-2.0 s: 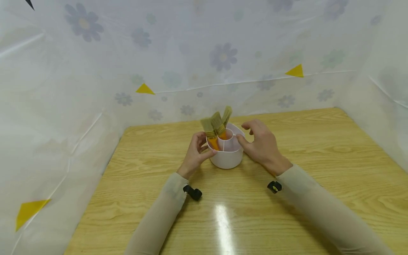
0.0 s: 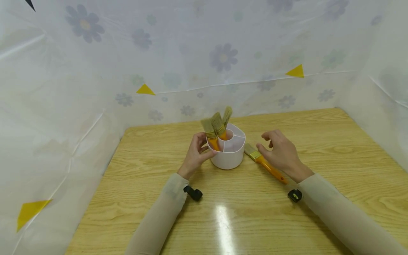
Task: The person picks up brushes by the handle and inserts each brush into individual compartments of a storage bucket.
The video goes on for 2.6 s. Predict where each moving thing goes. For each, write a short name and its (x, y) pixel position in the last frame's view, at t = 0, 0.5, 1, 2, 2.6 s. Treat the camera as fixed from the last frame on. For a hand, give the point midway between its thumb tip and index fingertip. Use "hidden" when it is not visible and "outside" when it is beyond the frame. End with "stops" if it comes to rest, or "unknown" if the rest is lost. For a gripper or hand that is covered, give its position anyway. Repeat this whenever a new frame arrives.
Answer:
right hand: (262, 142) (260, 144) (258, 147) (253, 153) (254, 156)

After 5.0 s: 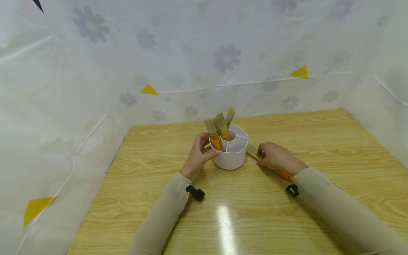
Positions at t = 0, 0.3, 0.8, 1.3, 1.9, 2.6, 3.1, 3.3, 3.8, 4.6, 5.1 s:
paintbrush with orange handle: (265, 161) (264, 160) (264, 160) (265, 160) (266, 157) (267, 153) (267, 151) (267, 150) (267, 147) (267, 142) (266, 140)
right hand: (260, 158) (260, 159) (260, 158) (260, 158) (262, 156) (263, 151) (262, 149) (263, 148) (263, 144) (263, 137) (262, 135)

